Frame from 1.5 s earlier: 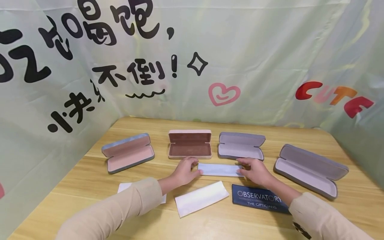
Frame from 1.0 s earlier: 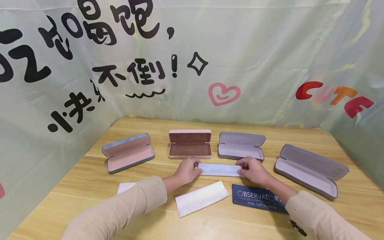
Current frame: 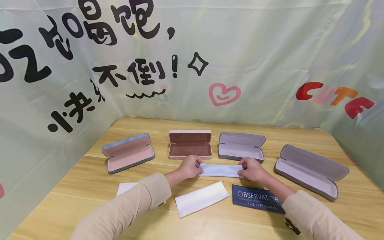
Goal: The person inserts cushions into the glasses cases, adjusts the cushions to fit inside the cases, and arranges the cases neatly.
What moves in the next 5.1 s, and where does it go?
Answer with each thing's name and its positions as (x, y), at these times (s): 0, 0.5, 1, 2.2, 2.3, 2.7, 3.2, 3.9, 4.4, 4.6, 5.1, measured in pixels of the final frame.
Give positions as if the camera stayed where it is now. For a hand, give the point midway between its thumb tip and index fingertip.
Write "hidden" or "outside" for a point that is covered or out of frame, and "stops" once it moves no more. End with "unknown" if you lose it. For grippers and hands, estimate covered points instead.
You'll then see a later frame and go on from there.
light blue folded cloth: (221, 171) (220, 170) (210, 165) (176, 162) (173, 162) (162, 161) (150, 162) (138, 161) stops
left hand: (206, 169) (204, 168) (194, 165) (159, 165) (157, 165) (145, 165) (132, 167) (121, 163) (117, 164) (117, 165) (118, 167)
right hand: (242, 170) (243, 170) (233, 168) (199, 162) (197, 162) (186, 161) (174, 162) (162, 161) (158, 158) stops

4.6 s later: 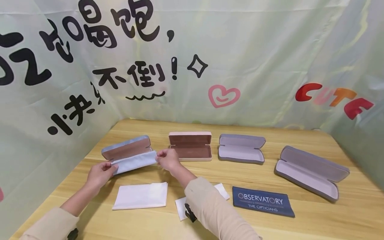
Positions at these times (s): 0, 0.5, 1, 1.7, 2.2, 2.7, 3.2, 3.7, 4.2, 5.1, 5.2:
light blue folded cloth: (134, 162) (136, 163) (135, 163) (135, 163) (138, 165) (138, 162) (136, 165) (137, 165) (137, 167) stops
blue glasses case with pink lining: (128, 153) (128, 153) (128, 153) (128, 153) (128, 153) (128, 153) (128, 153) (128, 153) (128, 153) (135, 162) (135, 162)
left hand: (117, 167) (118, 169) (117, 170) (118, 170) (121, 172) (119, 167) (118, 171) (118, 174) (117, 173) (123, 174) (123, 174)
right hand: (158, 159) (159, 159) (156, 158) (157, 157) (160, 158) (161, 159) (159, 160) (161, 160) (163, 159) (162, 149) (162, 148)

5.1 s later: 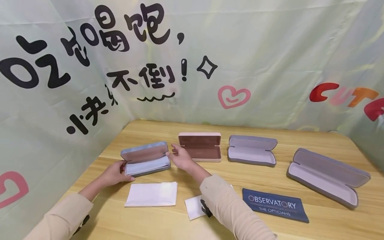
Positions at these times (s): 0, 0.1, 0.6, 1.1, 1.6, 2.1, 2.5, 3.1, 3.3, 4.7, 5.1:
right hand: (172, 149) (172, 148) (171, 148) (170, 145) (169, 144) (168, 148) (166, 153) (166, 157) (166, 157) (167, 166) (168, 165)

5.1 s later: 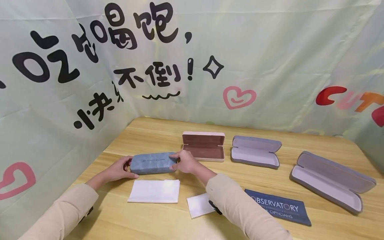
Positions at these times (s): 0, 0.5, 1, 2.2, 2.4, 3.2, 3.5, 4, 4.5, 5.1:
pale pinkish-white folded cloth: (154, 191) (154, 191) (154, 191) (154, 192) (154, 192) (160, 187) (164, 184) (169, 181) (179, 173) (194, 164)
left hand: (140, 169) (137, 168) (134, 181) (140, 187) (142, 186) (148, 184) (150, 182) (153, 177) (164, 168) (179, 159)
right hand: (171, 163) (176, 166) (179, 177) (182, 189) (182, 190) (186, 182) (189, 178) (193, 175) (204, 168) (219, 159)

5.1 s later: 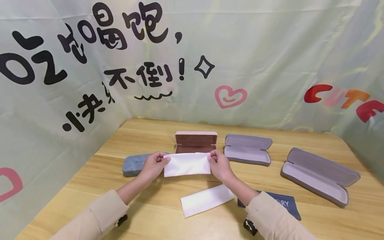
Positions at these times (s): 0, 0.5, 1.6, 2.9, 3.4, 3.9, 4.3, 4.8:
pale pinkish-white folded cloth: (187, 164) (195, 160) (196, 147) stops
left hand: (172, 159) (181, 154) (182, 141) (184, 148) (181, 146) (180, 147) (180, 146) (182, 148)
right hand: (212, 158) (220, 153) (219, 143) (217, 148) (218, 149) (218, 151) (218, 148) (217, 142)

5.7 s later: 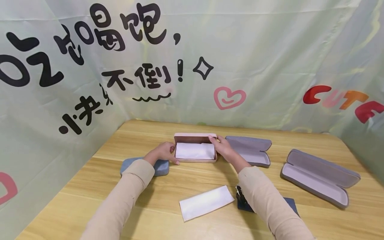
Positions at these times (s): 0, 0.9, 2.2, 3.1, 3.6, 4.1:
right hand: (217, 136) (216, 134) (216, 138) (213, 144) (213, 145) (214, 147)

